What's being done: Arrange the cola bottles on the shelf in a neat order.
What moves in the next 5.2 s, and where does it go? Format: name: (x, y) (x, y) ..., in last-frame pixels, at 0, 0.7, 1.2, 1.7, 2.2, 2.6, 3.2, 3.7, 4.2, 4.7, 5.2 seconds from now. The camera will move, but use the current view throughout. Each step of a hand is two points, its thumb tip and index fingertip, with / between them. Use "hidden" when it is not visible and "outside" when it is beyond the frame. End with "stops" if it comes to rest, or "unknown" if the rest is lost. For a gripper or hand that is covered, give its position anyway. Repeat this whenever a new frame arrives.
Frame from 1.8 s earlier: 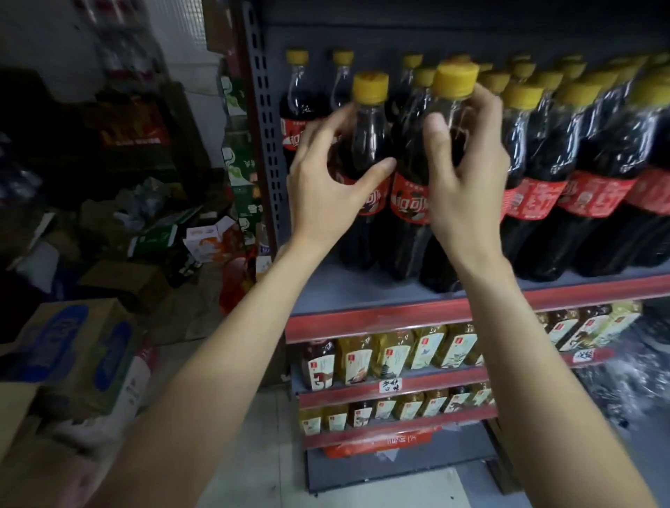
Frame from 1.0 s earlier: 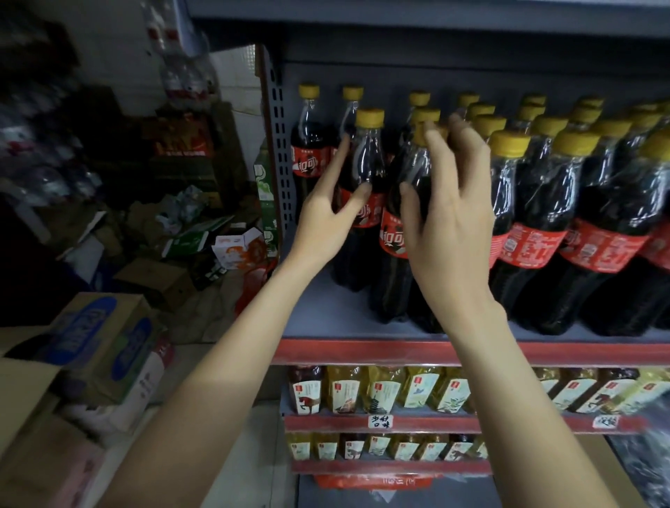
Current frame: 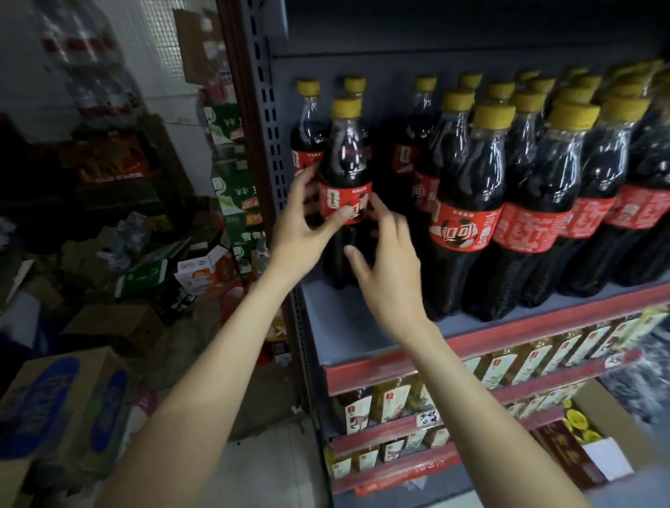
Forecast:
cola bottle with yellow cap: (344, 200) (318, 182) (325, 182) (335, 185) (335, 185) hidden hidden hidden hidden hidden hidden
cola bottle with yellow cap: (464, 226) (464, 226) (464, 226) (461, 224) (339, 211) (328, 205) stops
cola bottle with yellow cap: (428, 192) (428, 192) (428, 192) (428, 192) (428, 192) (428, 192) (428, 192) (415, 197) (375, 178) (387, 178) (387, 178)
left hand: (349, 208)/(321, 164) (327, 201)/(288, 155) (329, 195)/(281, 154) (451, 248)/(433, 205) (350, 233)/(316, 195) (345, 240)/(299, 191) (420, 229)/(415, 182) (426, 223)/(399, 180) (353, 249)/(297, 179) (345, 243)/(298, 198) (507, 254)/(495, 212)
right hand: (349, 245)/(376, 190) (316, 221)/(346, 157) (328, 223)/(352, 162) (438, 289)/(468, 232) (334, 256)/(374, 174) (327, 247)/(362, 166) (413, 271)/(446, 222) (386, 245)/(432, 192) (358, 220)/(400, 153) (387, 227)/(401, 168) (485, 293)/(545, 240)

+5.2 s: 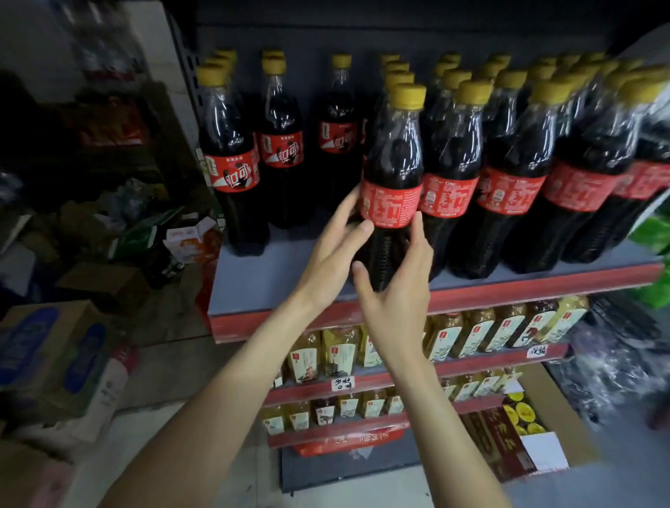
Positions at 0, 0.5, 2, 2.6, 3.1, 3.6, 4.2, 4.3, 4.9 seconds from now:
cola bottle with yellow cap: (389, 203) (262, 205) (227, 197) stops
cola bottle with yellow cap: (389, 174) (389, 174) (389, 174) (372, 176) (306, 170) (294, 166) stops
cola bottle with yellow cap: (447, 196) (447, 196) (447, 196) (447, 196) (447, 196) (447, 196) (447, 196) (445, 193) (335, 200)
left hand: (371, 225)/(369, 186) (256, 229)/(221, 179) (225, 221)/(171, 180) (363, 177)/(352, 147) (316, 202)/(289, 162) (309, 194)/(279, 164) (384, 212)/(375, 186) (405, 210)/(407, 186) (319, 249)/(316, 211)
right hand: (359, 262)/(417, 217) (245, 257)/(271, 199) (248, 243)/(287, 178) (336, 233)/(391, 183) (303, 211)/(332, 152) (294, 212)/(319, 155) (429, 243)/(452, 214) (418, 249)/(466, 212) (316, 252)/(335, 191)

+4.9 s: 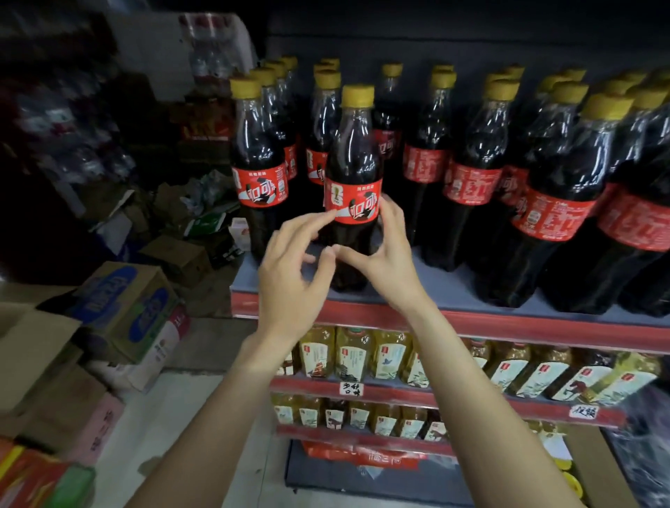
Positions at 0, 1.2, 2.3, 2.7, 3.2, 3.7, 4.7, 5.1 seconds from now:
cola bottle with yellow cap: (353, 200) (315, 187) stops
cola bottle with yellow cap: (386, 142) (386, 142) (386, 142) (383, 142) (364, 137) (372, 133) (372, 133) hidden
cola bottle with yellow cap: (424, 163) (424, 163) (424, 163) (424, 163) (424, 163) (424, 163) (391, 162) (365, 150)
left hand: (328, 243)/(331, 207) (278, 220)/(226, 169) (416, 181)/(412, 156) (311, 201)/(303, 158) (312, 202)/(291, 165) (410, 198)/(383, 153) (399, 207)/(388, 156) (326, 210)/(314, 156)
right hand: (332, 248)/(361, 193) (293, 234)/(340, 180) (419, 236)/(417, 197) (358, 209)/(379, 151) (351, 206)/(357, 148) (427, 220)/(441, 188) (373, 209)/(417, 155) (356, 194)/(391, 135)

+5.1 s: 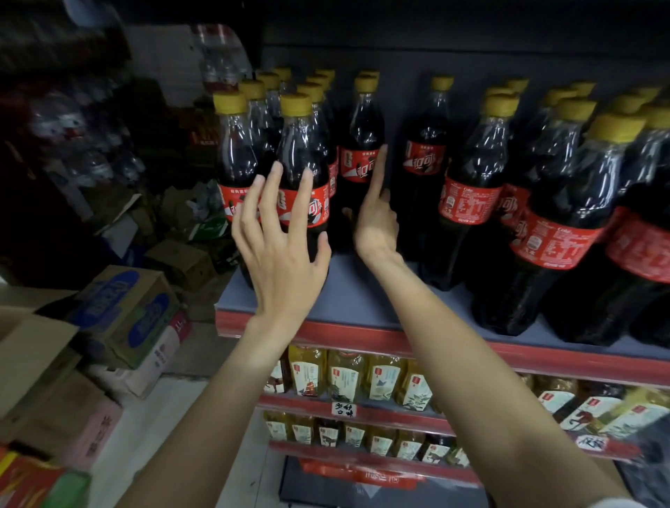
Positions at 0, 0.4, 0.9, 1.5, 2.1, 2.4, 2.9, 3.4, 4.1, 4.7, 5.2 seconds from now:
cola bottle with yellow cap: (469, 201) (469, 201) (448, 204) (364, 187) (358, 185) (358, 185) (358, 185) hidden hidden hidden hidden
cola bottle with yellow cap: (553, 242) (553, 242) (553, 242) (553, 242) (553, 242) (552, 242) (422, 227) (357, 209) stops
cola bottle with yellow cap: (423, 158) (423, 158) (423, 158) (423, 158) (423, 158) (423, 158) (423, 158) (423, 158) (423, 158) (425, 161) (409, 154)
left hand: (315, 228)/(301, 173) (364, 237)/(366, 209) (427, 223)/(429, 183) (325, 250)/(318, 207) (376, 261)/(380, 229) (509, 272)/(503, 224) (404, 263)/(403, 220) (329, 252)/(322, 215) (387, 219)/(376, 179) (371, 230)/(350, 173) (371, 230)/(349, 174)
right hand: (351, 209)/(387, 149) (393, 226)/(414, 184) (404, 258)/(476, 201) (347, 235)/(387, 183) (395, 245)/(425, 201) (518, 290)/(579, 264) (388, 265)/(424, 211) (330, 247)/(376, 197) (430, 234)/(428, 200) (425, 134)/(422, 100) (397, 157)/(406, 101)

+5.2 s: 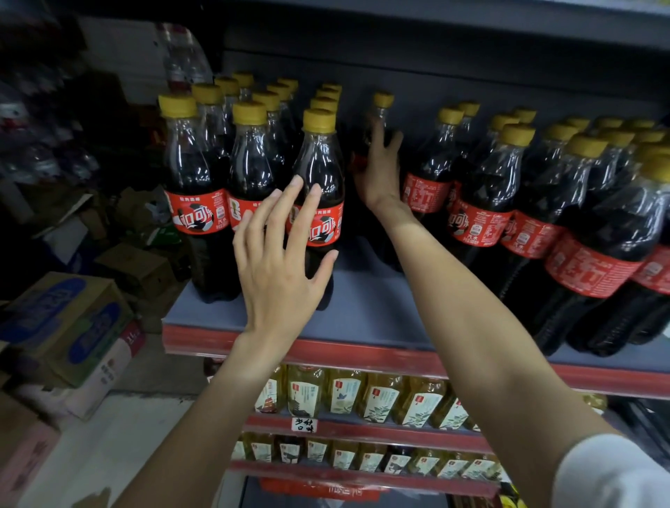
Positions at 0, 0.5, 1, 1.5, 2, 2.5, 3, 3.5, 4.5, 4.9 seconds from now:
cola bottle with yellow cap: (426, 193) (426, 193) (426, 193) (394, 194) (372, 181) (375, 184) (375, 184) hidden hidden hidden
cola bottle with yellow cap: (481, 223) (481, 223) (481, 223) (481, 223) (481, 223) (481, 223) (451, 227) (377, 203) stops
cola bottle with yellow cap: (588, 266) (588, 266) (588, 266) (588, 266) (588, 266) (588, 266) (588, 266) (588, 266) (588, 268) (554, 274)
left hand: (330, 243)/(307, 187) (328, 244)/(309, 189) (414, 203)/(392, 181) (380, 201)/(376, 177) (330, 229)/(337, 192) (396, 254)/(405, 224) (426, 255)/(437, 215) (325, 250)/(298, 205) (569, 297)/(552, 249) (575, 294)/(528, 232)
right hand: (359, 170)/(368, 116) (361, 215)/(360, 154) (386, 253)/(425, 215) (367, 239)/(416, 194) (354, 223)/(393, 175) (442, 252)/(449, 220) (414, 273)/(477, 217) (349, 247)/(410, 183) (565, 324)/(618, 280) (528, 320)/(571, 258)

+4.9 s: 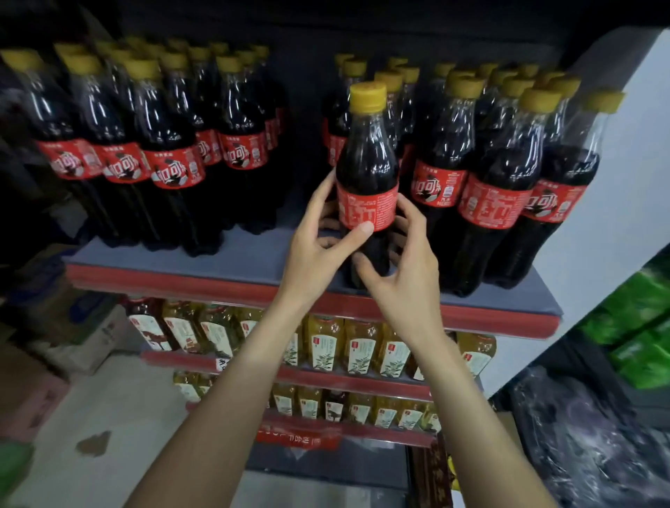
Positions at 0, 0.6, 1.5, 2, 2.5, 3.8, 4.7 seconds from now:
cola bottle with yellow cap: (367, 207) (252, 179) (223, 171) stops
cola bottle with yellow cap: (329, 131) (329, 131) (329, 131) (329, 131) (329, 131) (333, 125) (311, 144)
left hand: (374, 222)/(339, 168) (258, 183)/(219, 141) (234, 188)/(225, 160) (356, 194)/(352, 161) (353, 182)/(325, 127) (337, 112)/(320, 71) (318, 106)/(289, 72)
right hand: (354, 252)/(395, 195) (259, 221)/(282, 160) (293, 206)/(311, 172) (357, 227)/(392, 186) (358, 237)/(387, 181) (357, 227)/(356, 202) (309, 209)/(325, 162)

